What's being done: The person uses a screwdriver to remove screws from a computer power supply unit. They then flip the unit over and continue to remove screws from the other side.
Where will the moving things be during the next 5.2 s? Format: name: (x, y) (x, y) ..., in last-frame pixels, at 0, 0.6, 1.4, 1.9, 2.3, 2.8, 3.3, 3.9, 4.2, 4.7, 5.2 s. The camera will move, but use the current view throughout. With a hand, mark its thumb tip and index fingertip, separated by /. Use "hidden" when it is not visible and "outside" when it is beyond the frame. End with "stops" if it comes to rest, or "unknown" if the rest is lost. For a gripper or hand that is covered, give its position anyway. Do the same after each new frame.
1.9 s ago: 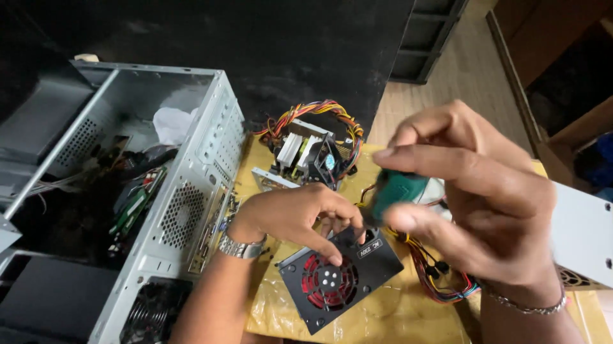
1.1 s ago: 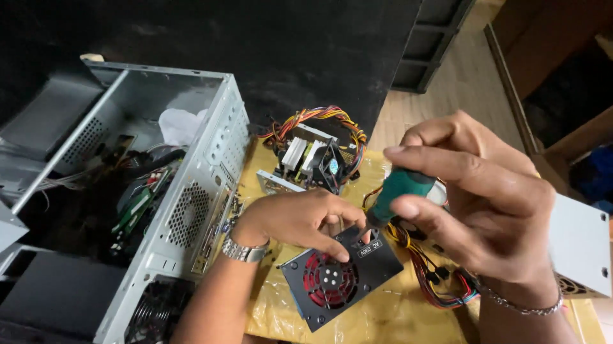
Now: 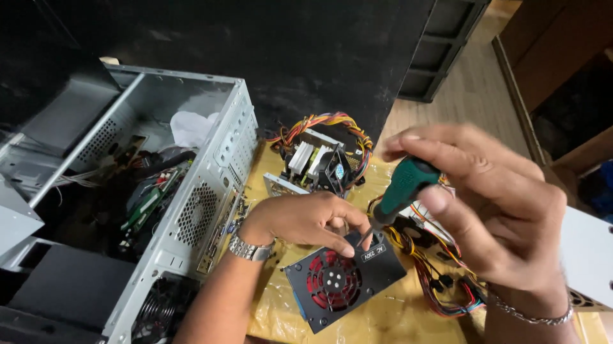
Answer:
green-handled screwdriver: (397, 198) (395, 198) (401, 202) (406, 195) (403, 193) (402, 195) (404, 194) (431, 186) (440, 183) (430, 185) (392, 199)
left hand: (354, 255)/(362, 252) (354, 253)/(363, 251) (356, 251)/(362, 245) (354, 252)/(361, 247) (355, 251)/(360, 245) (356, 251)/(361, 247) (356, 251)/(360, 247) (362, 250)/(359, 252) (363, 248)/(368, 242) (366, 242)/(356, 245) (289, 223)/(278, 234)
right hand: (418, 192)/(405, 142) (402, 202)/(407, 147) (429, 206)/(413, 163) (394, 207)/(419, 147) (418, 190)/(409, 131) (419, 196)/(408, 138) (418, 189)/(414, 144) (464, 182)/(460, 132) (474, 185)/(475, 122) (459, 183)/(457, 132) (403, 198)/(408, 151)

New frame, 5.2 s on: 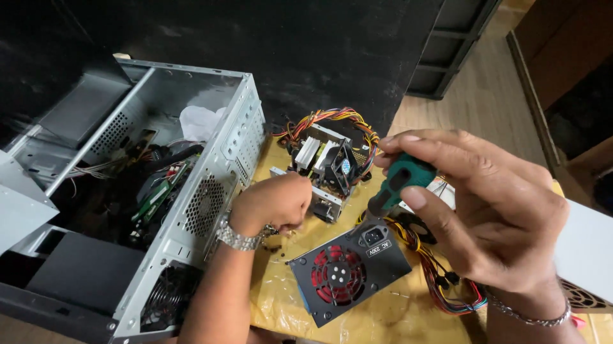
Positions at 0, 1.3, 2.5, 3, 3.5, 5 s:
green-handled screwdriver: (395, 189) (389, 203) (396, 190) (391, 200) (388, 190) (399, 221)
left hand: (294, 217)/(283, 227) (332, 253)/(355, 231) (333, 253)/(366, 212) (343, 250)/(356, 241) (349, 244)/(352, 240) (288, 218)/(280, 213)
right hand: (406, 188)/(411, 140) (369, 220)/(398, 177) (403, 198)/(400, 146) (409, 207)/(395, 151) (403, 191)/(402, 133) (416, 200)/(400, 150)

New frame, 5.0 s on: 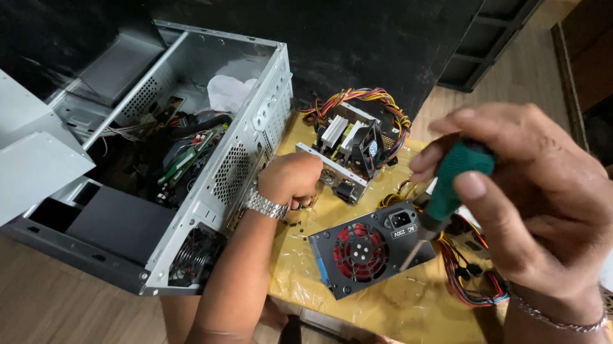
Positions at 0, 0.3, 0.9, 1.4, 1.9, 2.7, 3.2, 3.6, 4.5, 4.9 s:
green-handled screwdriver: (446, 196) (457, 195) (415, 273) (411, 254) (399, 266) (391, 249) (390, 269) (387, 264) (400, 271) (398, 262)
black power supply with red fan: (372, 248) (372, 248) (366, 261) (371, 252) stops
left hand: (310, 195)/(302, 189) (331, 179)/(326, 190) (355, 296)/(319, 258) (358, 284)/(344, 262) (355, 286)/(339, 263) (353, 285)/(338, 263) (354, 286)/(342, 265) (353, 286)/(342, 267) (354, 286)/(349, 273) (354, 287)/(348, 274)
right hand: (470, 175)/(456, 122) (480, 198)/(491, 142) (413, 297)/(406, 216) (400, 268)/(402, 204) (365, 282)/(396, 214) (391, 268)/(376, 198) (398, 300)/(387, 248) (412, 280)/(375, 217) (425, 280)/(391, 230) (409, 275)/(386, 212)

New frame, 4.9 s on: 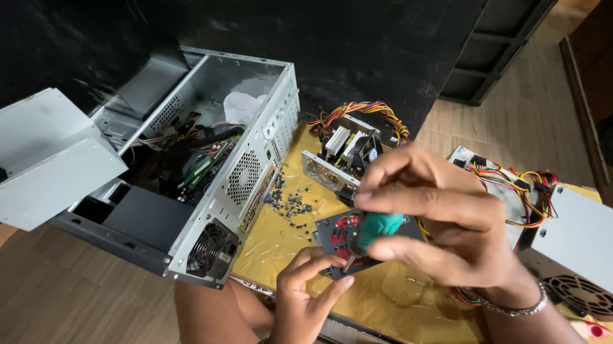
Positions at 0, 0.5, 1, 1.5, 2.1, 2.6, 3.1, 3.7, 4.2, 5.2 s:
green-handled screwdriver: (372, 230) (374, 238) (379, 231) (376, 218) (385, 214) (480, 202) (506, 198) (513, 200) (503, 203) (506, 192)
black power supply with red fan: (364, 244) (366, 246) (371, 246) (369, 245) (373, 247) (395, 247) (402, 248) (417, 256) (411, 250) (404, 255)
left hand: (350, 276)/(345, 265) (353, 277)/(347, 266) (353, 276)/(347, 266) (354, 277)/(347, 267) (352, 275)/(348, 268) (351, 271)/(343, 275) (348, 264)/(336, 272) (345, 271)/(344, 270) (346, 261)/(332, 271) (303, 233)/(298, 236)
right hand: (380, 240)/(362, 190) (387, 256)/(359, 194) (387, 234)/(361, 186) (390, 221)/(368, 174) (402, 204)/(385, 160) (450, 203)/(463, 159) (460, 198)/(470, 169) (466, 200)/(472, 174) (462, 202)/(460, 176) (461, 178)/(473, 151)

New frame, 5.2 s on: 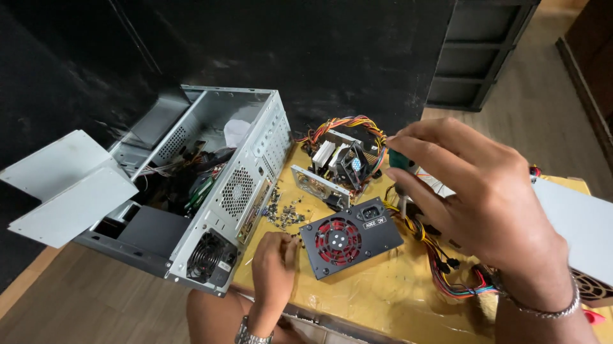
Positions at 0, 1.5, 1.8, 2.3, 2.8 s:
green-handled screwdriver: (401, 172) (383, 258) (376, 233) stops
black power supply with red fan: (351, 238) (315, 225) (341, 254) (340, 252) (332, 252)
left hand: (296, 240)/(292, 243) (318, 286)/(313, 285) (333, 320)/(322, 314) (319, 311)/(315, 297) (331, 305)/(321, 265)
right hand: (392, 169)/(397, 146) (413, 289)/(422, 292) (415, 296)/(428, 290) (388, 315)/(413, 290) (345, 325)/(373, 292)

